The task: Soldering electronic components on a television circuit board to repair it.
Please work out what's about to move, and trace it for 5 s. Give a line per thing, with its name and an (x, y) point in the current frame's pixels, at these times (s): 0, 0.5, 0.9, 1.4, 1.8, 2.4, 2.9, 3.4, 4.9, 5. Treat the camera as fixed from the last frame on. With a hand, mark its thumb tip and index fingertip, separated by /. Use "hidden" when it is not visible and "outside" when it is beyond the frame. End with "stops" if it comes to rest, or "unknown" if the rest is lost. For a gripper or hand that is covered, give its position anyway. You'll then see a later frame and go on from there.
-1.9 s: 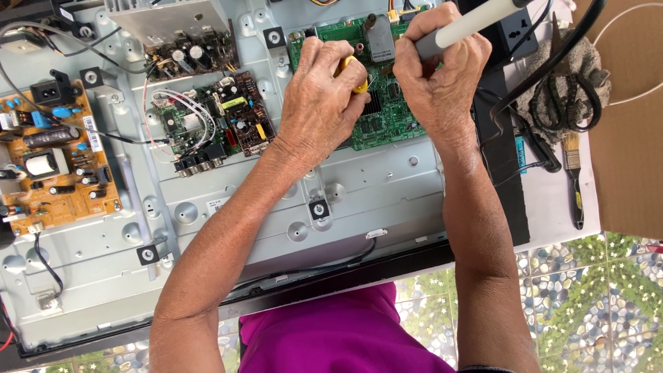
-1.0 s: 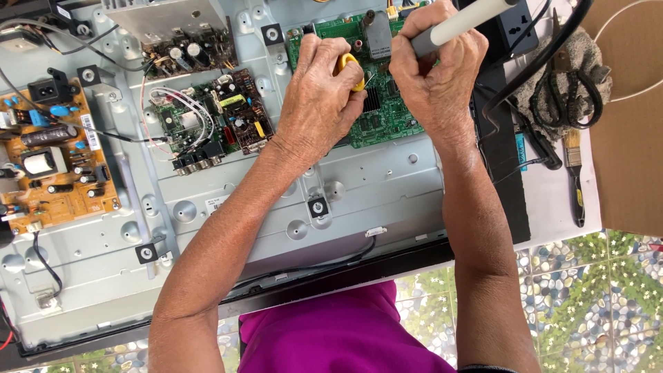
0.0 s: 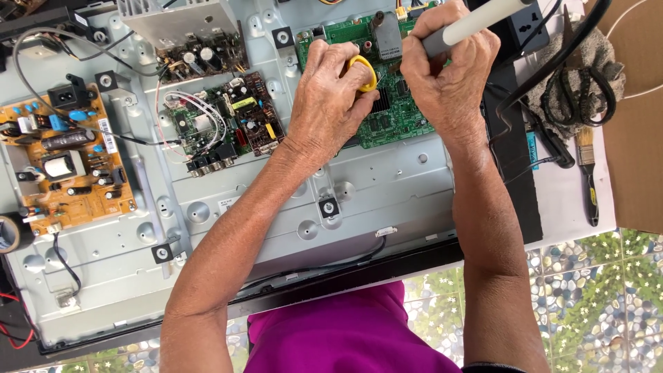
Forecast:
white and grey soldering iron: (454, 33) (464, 25) (453, 40) (451, 145) (453, 157) (436, 162) (429, 166) stops
left hand: (374, 89)/(362, 79) (374, 91)/(360, 78) (374, 90)/(361, 78) (375, 91)/(361, 77) (374, 93)/(365, 60) (371, 91)/(367, 43) (372, 91)/(369, 45) (373, 86)/(366, 67) (369, 90)/(352, 82) (371, 89)/(351, 82)
right hand: (407, 36)/(414, 37) (419, 32)/(429, 19) (410, 35)/(416, 43) (394, 105)/(414, 107) (411, 115)/(422, 115) (391, 127)/(405, 120) (386, 130)/(400, 123) (385, 131)/(395, 125) stops

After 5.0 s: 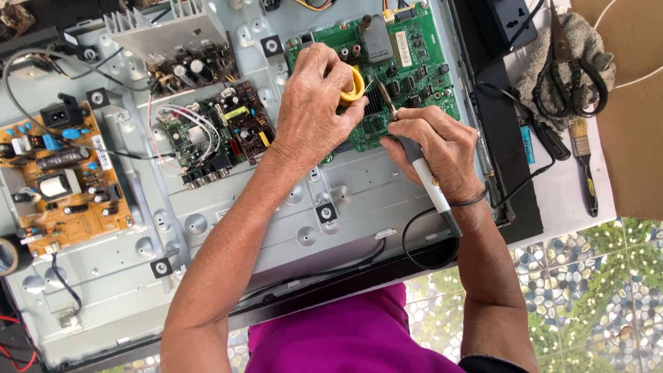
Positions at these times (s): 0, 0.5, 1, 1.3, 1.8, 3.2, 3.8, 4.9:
left hand: (362, 93)/(341, 87) (363, 107)/(345, 90) (360, 111)/(338, 102) (358, 108)/(345, 93) (364, 114)/(339, 92) (349, 99)/(337, 90) stops

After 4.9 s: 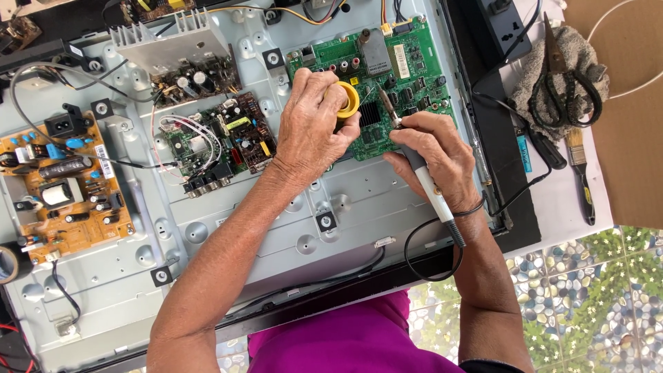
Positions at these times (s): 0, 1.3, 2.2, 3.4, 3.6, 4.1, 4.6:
left hand: (349, 109)/(338, 101) (357, 111)/(340, 106) (358, 111)/(341, 107) (352, 112)/(359, 93) stops

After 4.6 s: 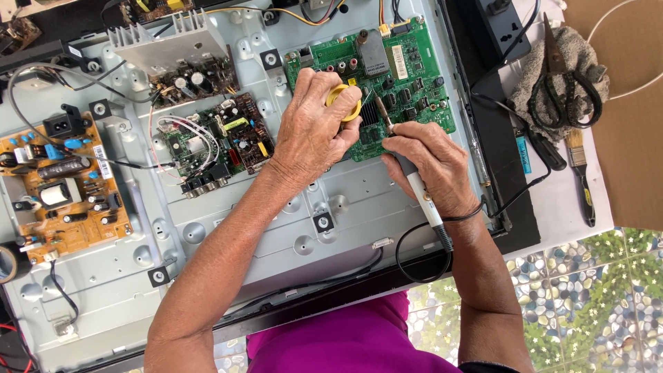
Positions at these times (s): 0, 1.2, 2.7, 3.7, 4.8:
left hand: (348, 112)/(356, 94) (347, 111)/(353, 95) (348, 111)/(356, 94) (356, 113)/(359, 96) (363, 112)/(358, 92)

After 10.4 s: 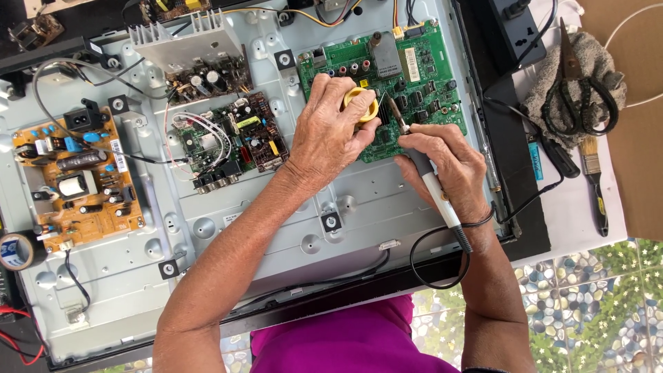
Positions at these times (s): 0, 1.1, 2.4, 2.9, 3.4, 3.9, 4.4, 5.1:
white and grey soldering iron: (430, 180) (430, 183) (427, 180) (426, 180) (429, 179) (433, 181) (428, 181) (502, 170)
left hand: (375, 114)/(373, 93) (372, 114)/(372, 94) (374, 113)/(370, 95) (374, 114)/(371, 95) (375, 114)/(371, 95) (370, 111)/(367, 92) (370, 111)/(367, 92) (379, 103)/(375, 67)
right hand: (398, 151)/(400, 136) (400, 152)/(400, 139) (396, 152)/(398, 133) (397, 153)/(395, 137) (398, 152)/(399, 133) (401, 153)/(404, 133) (396, 153)/(399, 139) (456, 153)/(468, 132)

